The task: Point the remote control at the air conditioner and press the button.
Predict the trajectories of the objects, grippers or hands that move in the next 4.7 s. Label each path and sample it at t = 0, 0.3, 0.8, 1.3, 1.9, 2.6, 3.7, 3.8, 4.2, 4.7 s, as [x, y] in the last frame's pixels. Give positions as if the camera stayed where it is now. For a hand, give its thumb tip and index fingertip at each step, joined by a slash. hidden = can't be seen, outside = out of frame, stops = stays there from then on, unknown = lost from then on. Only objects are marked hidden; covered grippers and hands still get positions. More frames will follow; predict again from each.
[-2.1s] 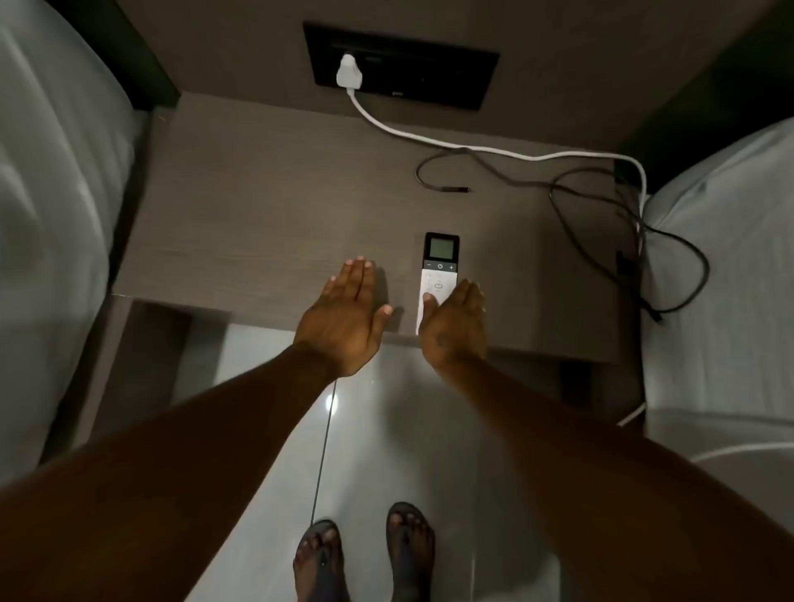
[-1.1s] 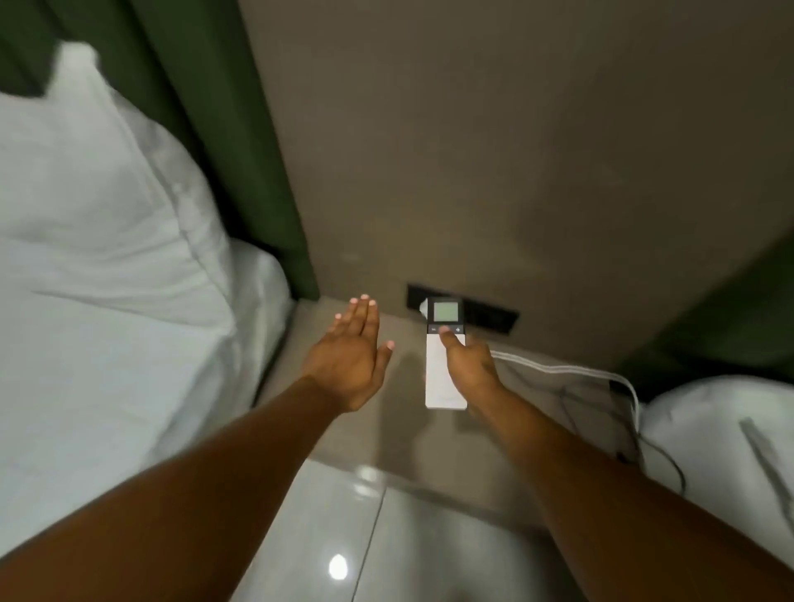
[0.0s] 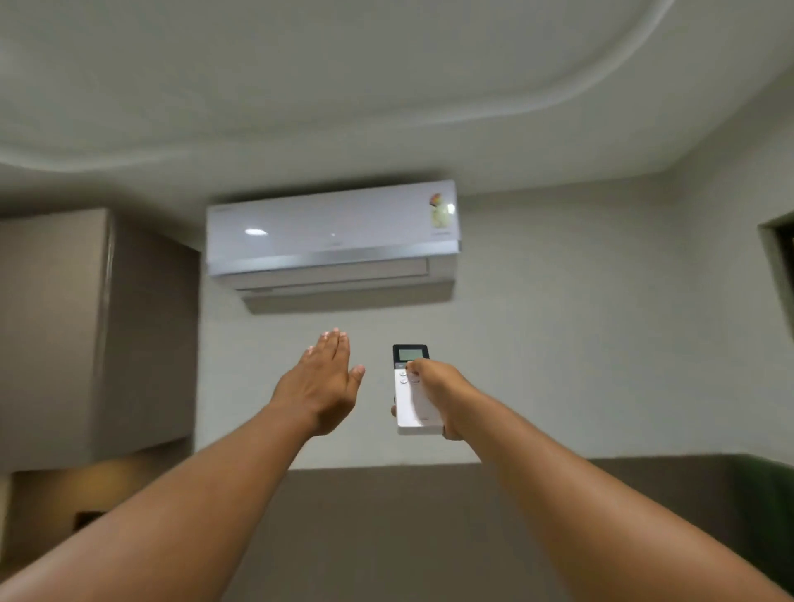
white and black AC remote control: [416, 389] [363, 374] [394, 374] [407, 371] [423, 372] [419, 376] [404, 375] stops
left hand: [356, 363]/[340, 328] [310, 365]/[294, 332] [346, 379]/[331, 344] [357, 370]/[342, 336] [374, 377]/[358, 343] [369, 375]/[354, 342] [353, 379]/[340, 345] stops
right hand: [407, 374]/[399, 381] [359, 359]/[353, 368] [387, 355]/[382, 369] [402, 352]/[396, 366] [416, 358]/[409, 368] [417, 366]/[409, 371] [402, 365]/[397, 371] stops

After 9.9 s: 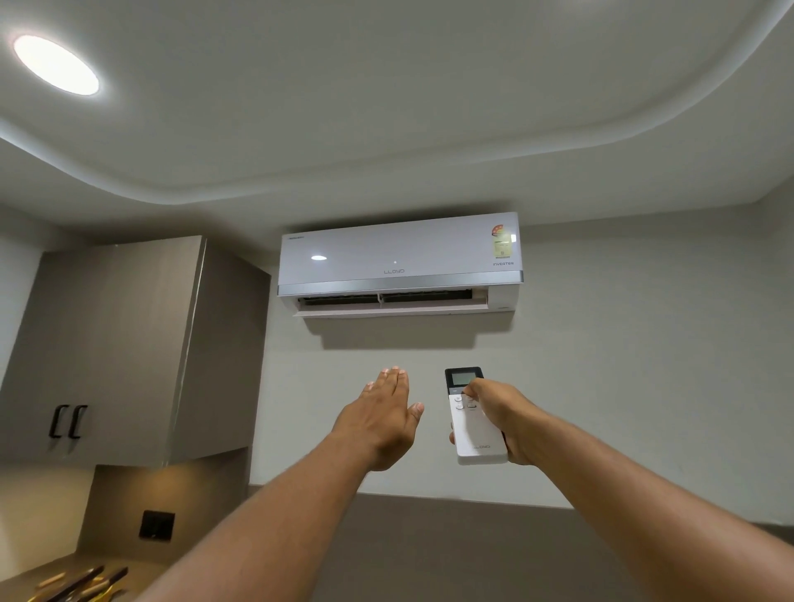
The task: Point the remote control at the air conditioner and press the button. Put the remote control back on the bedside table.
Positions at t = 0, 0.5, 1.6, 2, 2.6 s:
white and black AC remote control: [474, 415] [524, 424] hidden hidden hidden
left hand: [418, 404]/[402, 369] [480, 410]/[461, 376] unknown
right hand: [469, 397]/[462, 406] [521, 404]/[521, 414] unknown

